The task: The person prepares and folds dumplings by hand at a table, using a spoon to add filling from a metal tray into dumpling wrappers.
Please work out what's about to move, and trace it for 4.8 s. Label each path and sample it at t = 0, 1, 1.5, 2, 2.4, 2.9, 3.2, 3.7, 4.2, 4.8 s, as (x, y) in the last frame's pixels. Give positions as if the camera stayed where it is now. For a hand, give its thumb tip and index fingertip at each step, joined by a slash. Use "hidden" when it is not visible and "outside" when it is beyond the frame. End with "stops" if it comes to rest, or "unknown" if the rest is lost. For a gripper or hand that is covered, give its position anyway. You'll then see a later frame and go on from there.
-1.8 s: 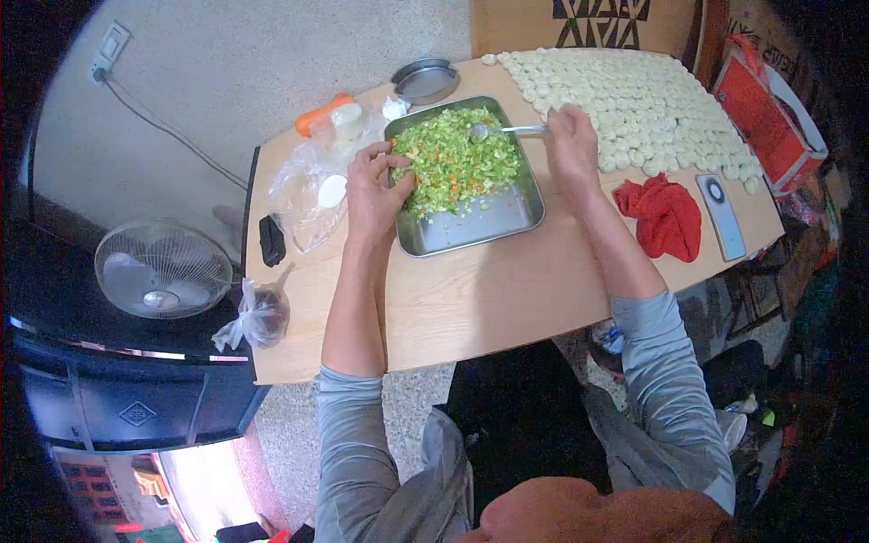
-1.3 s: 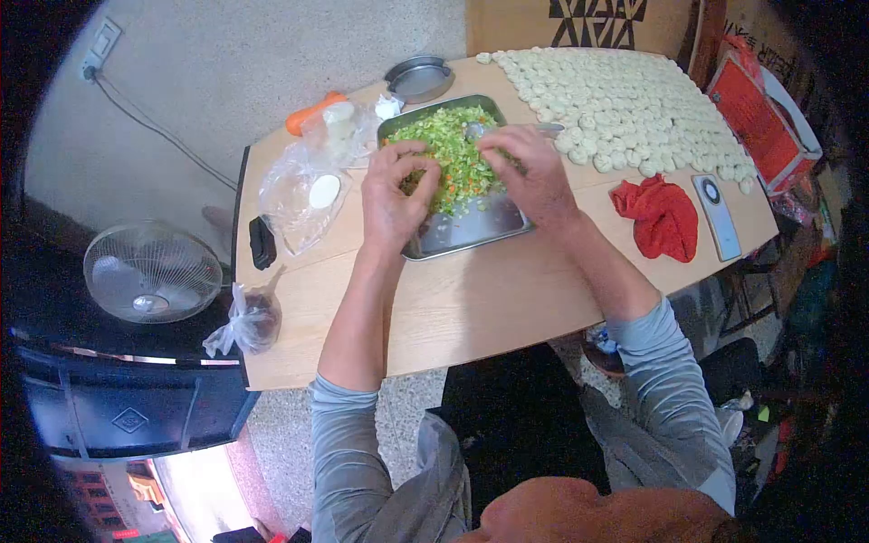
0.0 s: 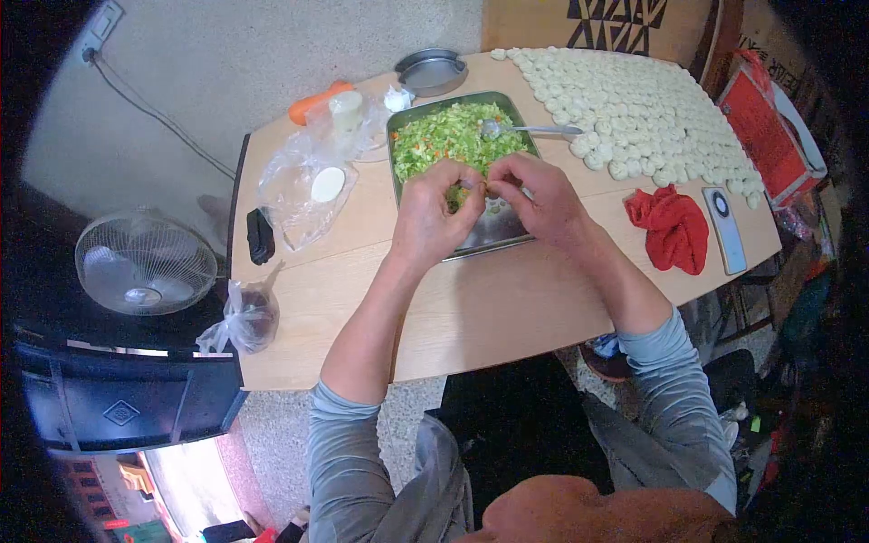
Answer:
left hand: (477, 192)/(474, 185) (481, 187)/(480, 183) (480, 195)/(476, 191) (456, 175)/(468, 169) (425, 125)/(422, 112) (408, 122)/(410, 111) (426, 118)/(426, 109) (436, 126)/(435, 114) (415, 140)/(418, 132) (423, 150)/(420, 145)
right hand: (495, 187)/(497, 179) (495, 186)/(498, 181) (502, 167)/(507, 174) (513, 162)/(506, 160) (510, 163)/(506, 166) (504, 164)/(503, 166) stops

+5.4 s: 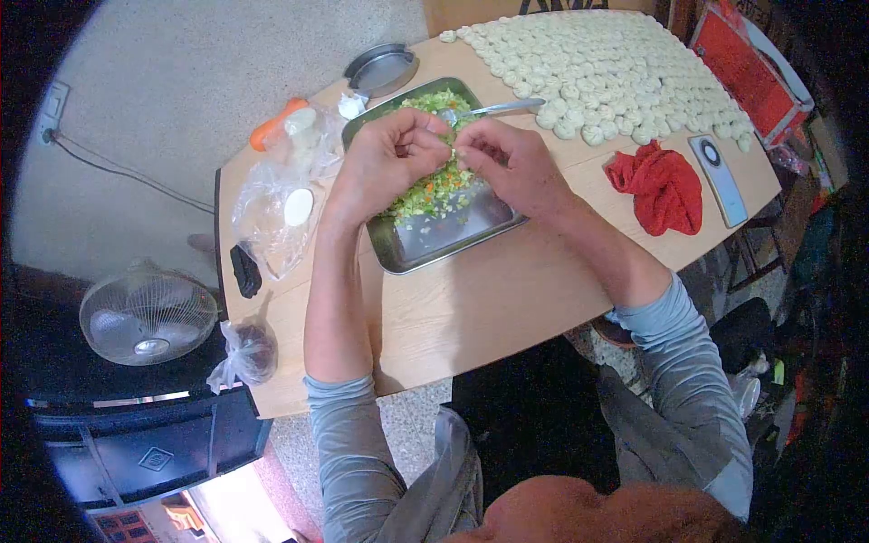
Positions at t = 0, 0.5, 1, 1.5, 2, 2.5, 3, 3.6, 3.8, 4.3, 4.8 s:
left hand: (443, 157)/(445, 135) (452, 156)/(456, 127) (361, 170)/(363, 166) (358, 187)/(359, 184) (396, 174)/(390, 172) (444, 150)/(447, 141) (452, 140)/(452, 139) (451, 133)/(451, 138) (452, 134)/(451, 135) (451, 148)/(448, 130) (450, 151)/(448, 131)

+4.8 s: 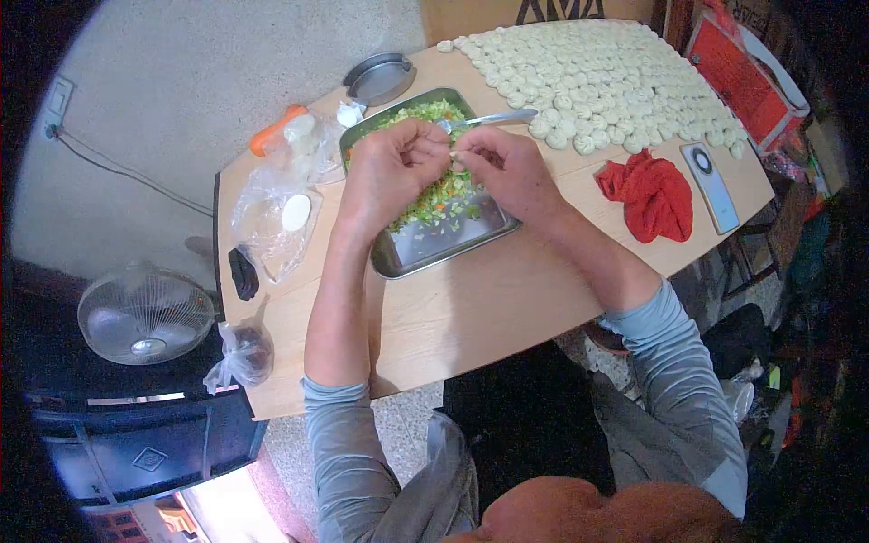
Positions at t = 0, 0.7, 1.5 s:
small pale green vegetable piece: (452, 153) (454, 161) (462, 133)
right hand: (461, 159)/(461, 154) (462, 164)/(462, 161) (472, 139)/(468, 132)

